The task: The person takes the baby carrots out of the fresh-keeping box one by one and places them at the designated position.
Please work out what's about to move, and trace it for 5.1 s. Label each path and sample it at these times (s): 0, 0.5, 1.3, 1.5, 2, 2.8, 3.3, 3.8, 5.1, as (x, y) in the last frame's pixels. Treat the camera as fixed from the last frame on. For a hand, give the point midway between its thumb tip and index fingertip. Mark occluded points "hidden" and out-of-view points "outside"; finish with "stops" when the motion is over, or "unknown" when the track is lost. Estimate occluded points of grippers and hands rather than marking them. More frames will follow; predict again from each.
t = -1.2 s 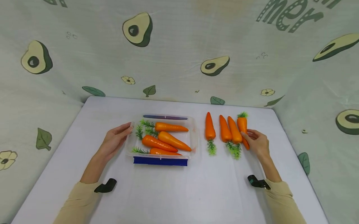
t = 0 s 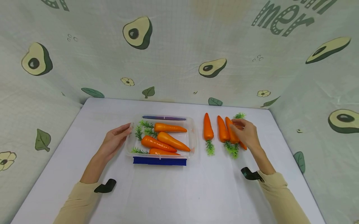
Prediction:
orange carrot with green leaves: (171, 141) (171, 141) (171, 141) (171, 141) (171, 141) (169, 140) (169, 135) (177, 128) (209, 146)
right hand: (234, 123) (215, 119) (186, 123) (180, 126) (167, 134) (165, 139) (166, 133) (175, 123) (213, 140)

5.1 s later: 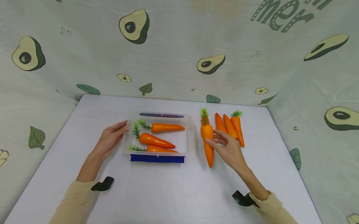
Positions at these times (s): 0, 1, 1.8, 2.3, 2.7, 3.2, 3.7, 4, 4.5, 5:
orange carrot with green leaves: (208, 143) (207, 160) stops
right hand: (211, 137) (207, 155) (204, 141) (190, 132) (177, 131) (164, 135) (157, 139) (156, 142) (156, 143) (162, 138)

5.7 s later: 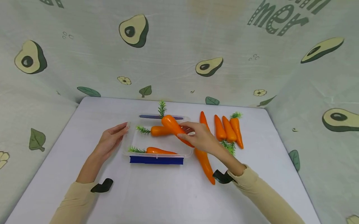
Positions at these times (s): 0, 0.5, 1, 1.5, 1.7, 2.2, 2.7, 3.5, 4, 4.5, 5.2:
orange carrot with green leaves: (175, 129) (193, 129) (207, 135) (215, 146) (217, 148) (214, 151) (211, 151) stops
right hand: (179, 132) (198, 133) (212, 140) (221, 150) (222, 152) (220, 156) (221, 151) (202, 134) (183, 130) (167, 137) (154, 148)

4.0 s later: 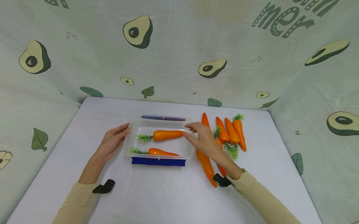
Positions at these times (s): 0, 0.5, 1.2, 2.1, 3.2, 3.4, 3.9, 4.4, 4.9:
orange carrot with green leaves: (161, 152) (161, 152) (160, 153) (164, 149) (177, 130) (183, 130) (199, 133) (216, 140) (225, 150)
right hand: (185, 132) (169, 139) (156, 149) (159, 150) (175, 124) (182, 123) (201, 125) (218, 133) (229, 144)

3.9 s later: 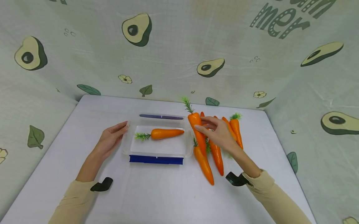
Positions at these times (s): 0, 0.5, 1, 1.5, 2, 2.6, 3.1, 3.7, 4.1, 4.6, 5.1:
orange carrot with green leaves: (198, 131) (214, 138) (223, 148) (229, 155) (229, 159) (233, 166) stops
right hand: (199, 124) (215, 132) (226, 143) (231, 150) (229, 155) (228, 146) (216, 133) (195, 125) (181, 125) (169, 129) (162, 131)

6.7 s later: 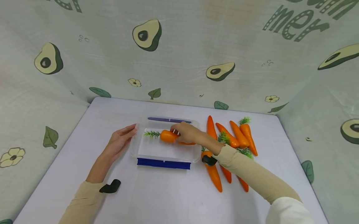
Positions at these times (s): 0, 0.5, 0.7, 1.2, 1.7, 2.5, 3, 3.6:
orange carrot with green leaves: (175, 138) (178, 131) (181, 128) (194, 126) (213, 132) (240, 142) (255, 152) (264, 164)
right hand: (173, 138) (176, 131) (179, 128) (194, 124) (215, 130) (246, 141) (260, 150) (272, 164)

